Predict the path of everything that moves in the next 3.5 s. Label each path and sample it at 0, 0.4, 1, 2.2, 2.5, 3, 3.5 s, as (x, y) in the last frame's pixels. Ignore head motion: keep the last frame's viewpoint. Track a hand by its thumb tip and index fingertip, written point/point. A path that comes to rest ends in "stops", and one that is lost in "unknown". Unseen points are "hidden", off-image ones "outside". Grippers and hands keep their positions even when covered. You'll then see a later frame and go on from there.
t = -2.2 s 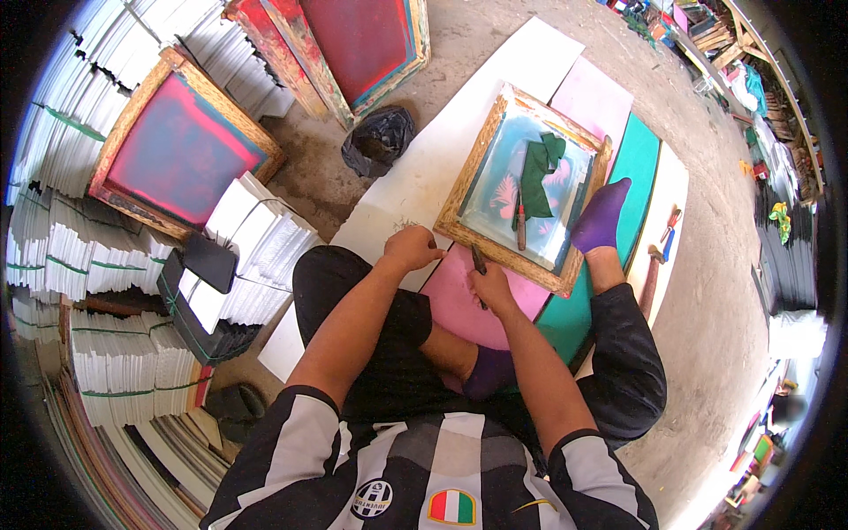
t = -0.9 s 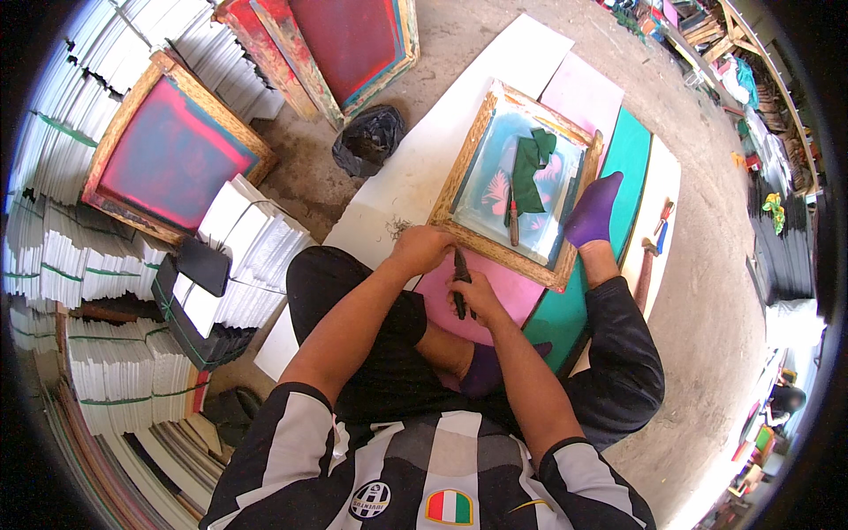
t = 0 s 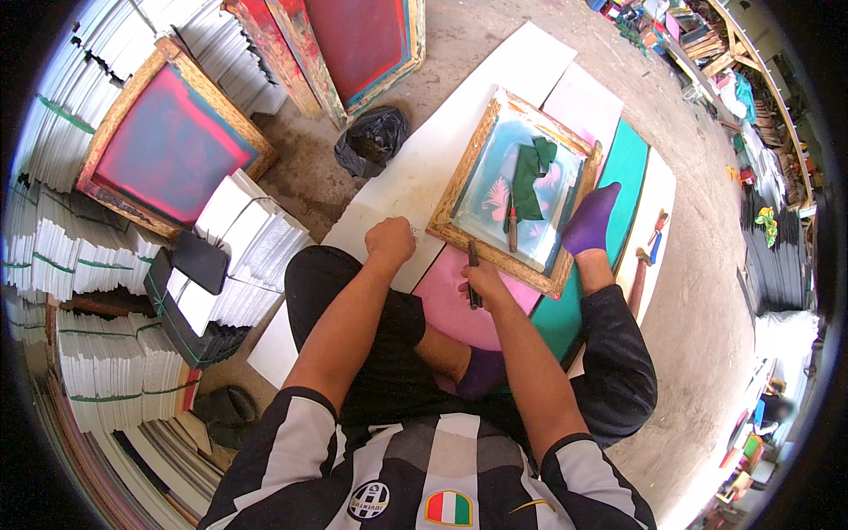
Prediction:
black pliers: (473, 264) (471, 265) (459, 275) (464, 271) stops
left hand: (409, 239)/(401, 234) (425, 240)/(417, 237) (443, 250)/(443, 241) (403, 240)/(399, 237) (415, 242)/(404, 238) (420, 246)/(407, 241) (423, 247)/(407, 242)
right hand: (464, 269)/(465, 270) (466, 270)/(468, 267) (452, 288)/(450, 284) (454, 277)/(456, 284) (453, 272)/(455, 279) (455, 275)/(458, 271) (452, 274)/(454, 270)

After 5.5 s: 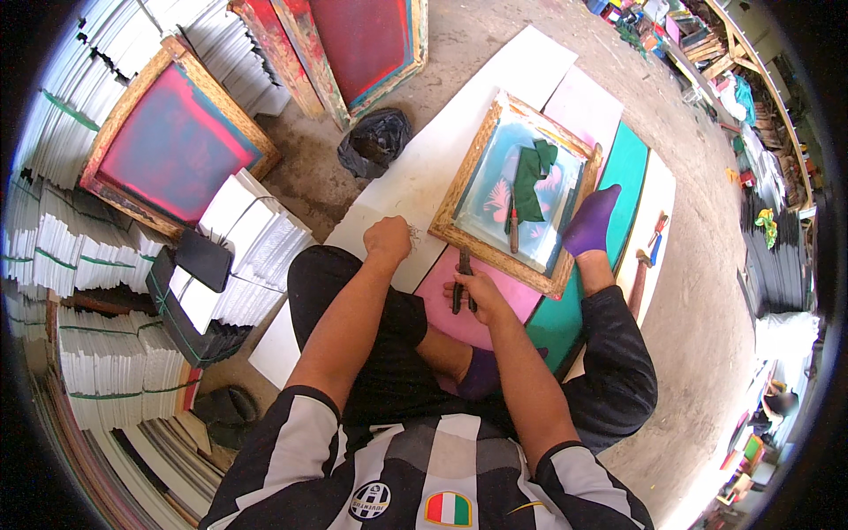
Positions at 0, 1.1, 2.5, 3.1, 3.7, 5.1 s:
left hand: (402, 239)/(397, 235) (416, 233)/(399, 233) (401, 239)/(398, 236) (418, 248)/(405, 238) (427, 245)/(410, 241) (392, 236)/(382, 232)
right hand: (455, 274)/(453, 268) (452, 270)/(453, 271) (463, 268)/(462, 268) (464, 265)/(465, 267) (468, 268)/(470, 273) (462, 265)/(459, 269)

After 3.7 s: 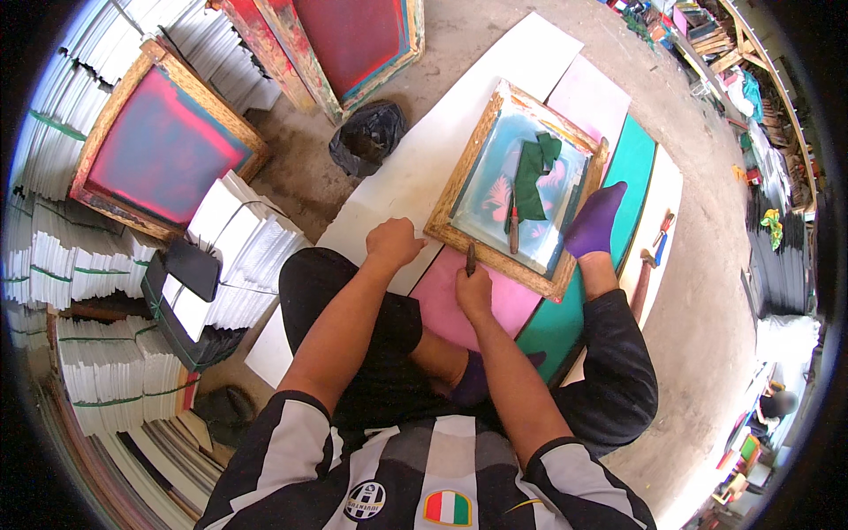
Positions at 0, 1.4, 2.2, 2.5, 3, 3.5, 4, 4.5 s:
black pliers: (470, 265) (467, 269) (465, 269) (461, 261) (444, 270) (444, 276) (468, 270) (471, 265)
left hand: (422, 245)/(405, 241) (386, 236)/(376, 232) (405, 243)/(391, 237) (405, 241)/(391, 236) (436, 260)/(435, 253) (427, 261)/(422, 261) (391, 240)/(386, 236) (392, 242)/(384, 235)
right hand: (465, 268)/(467, 273) (459, 266)/(456, 270) (455, 272)/(453, 276) (454, 265)/(454, 272) (439, 281)/(445, 280) (444, 296)/(445, 281) (457, 275)/(456, 273) (463, 268)/(463, 269)

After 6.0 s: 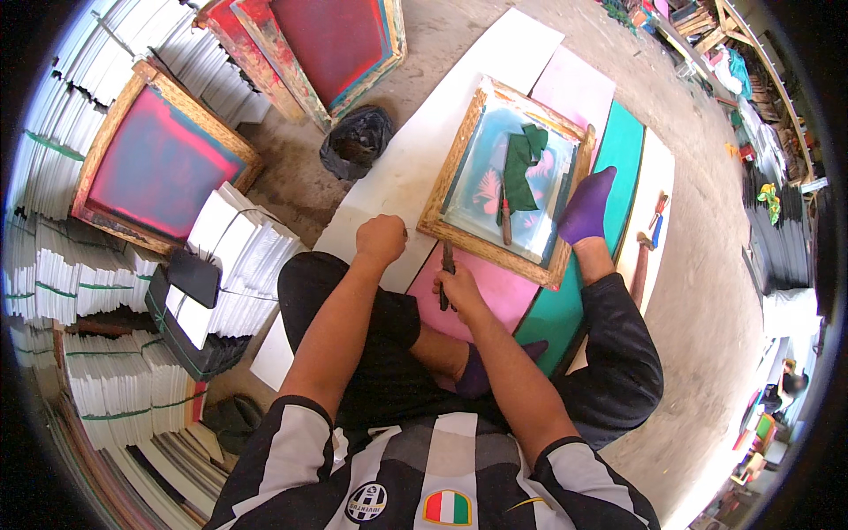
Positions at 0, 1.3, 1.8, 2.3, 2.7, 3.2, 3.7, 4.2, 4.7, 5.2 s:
left hand: (400, 238)/(395, 238) (409, 249)/(392, 238) (421, 246)/(418, 243) (391, 245)/(387, 238) (409, 248)/(395, 237) (408, 249)/(395, 241) (421, 248)/(414, 242) (427, 247)/(419, 244) (390, 238)/(385, 234) (405, 248)/(388, 236)

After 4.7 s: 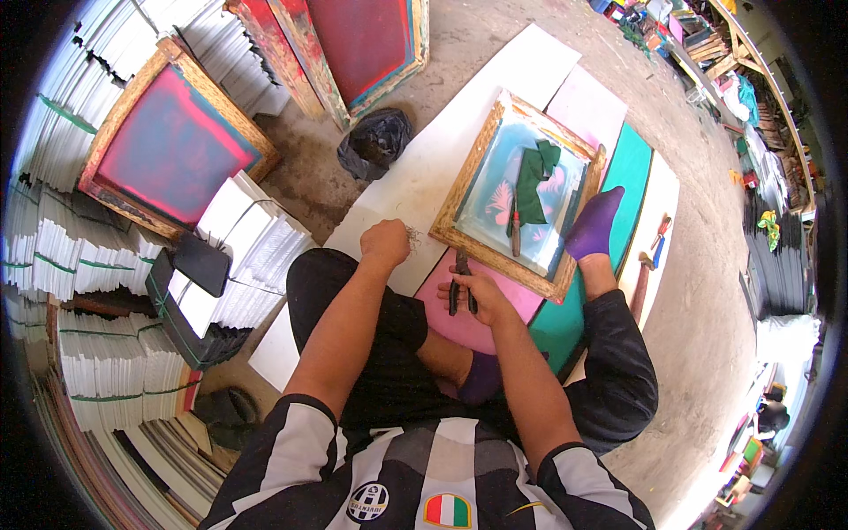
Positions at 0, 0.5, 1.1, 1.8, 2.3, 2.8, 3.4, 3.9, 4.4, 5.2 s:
left hand: (401, 241)/(396, 237) (415, 252)/(400, 240) (427, 250)/(408, 245) (435, 254)/(434, 252) (396, 242)/(396, 240) (409, 250)/(398, 241) (421, 249)/(403, 240) (437, 258)/(433, 248) (445, 257)/(451, 249) (398, 242)/(395, 240)
right hand: (456, 274)/(451, 268) (456, 266)/(456, 268) (455, 273)/(459, 275) (440, 290)/(440, 286) (458, 266)/(458, 268) (456, 262)/(457, 266) (459, 267)/(462, 272) (457, 261)/(463, 265) (449, 277)/(455, 277) (464, 269)/(465, 271)

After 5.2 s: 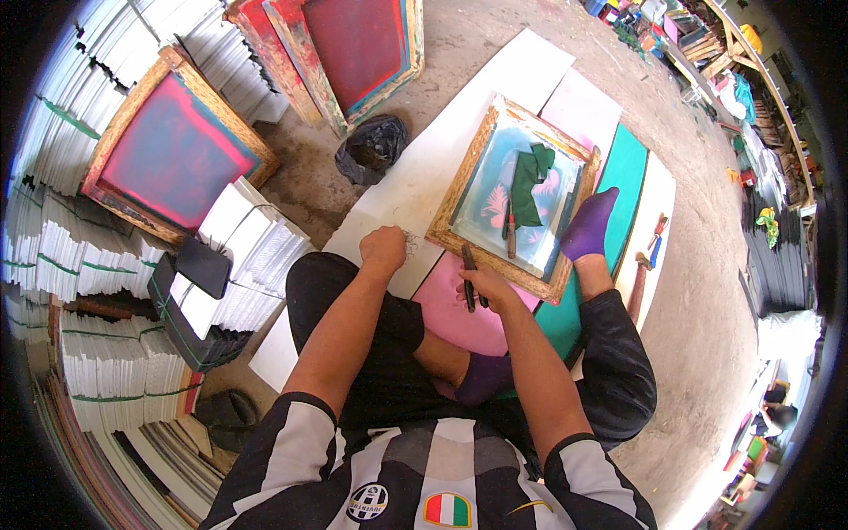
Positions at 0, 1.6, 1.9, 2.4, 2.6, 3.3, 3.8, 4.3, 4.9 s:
black pliers: (470, 269) (439, 277) (446, 278) (454, 270) (455, 269) (453, 270) (444, 279) (450, 272) (450, 265)
left hand: (395, 246)/(393, 244) (438, 252)/(429, 260) (420, 242)/(407, 246) (420, 248)/(400, 244) (423, 246)/(402, 245) (427, 242)/(409, 247) (433, 255)/(432, 250) (405, 245)/(399, 243) (402, 248)/(401, 244)
right hand: (460, 271)/(462, 274) (435, 285)/(440, 283) (434, 283)/(435, 276) (443, 268)/(444, 270) (444, 266)/(446, 266) (443, 270)/(445, 275) (432, 284)/(433, 288) (439, 276)/(439, 269) (440, 266)/(443, 270)

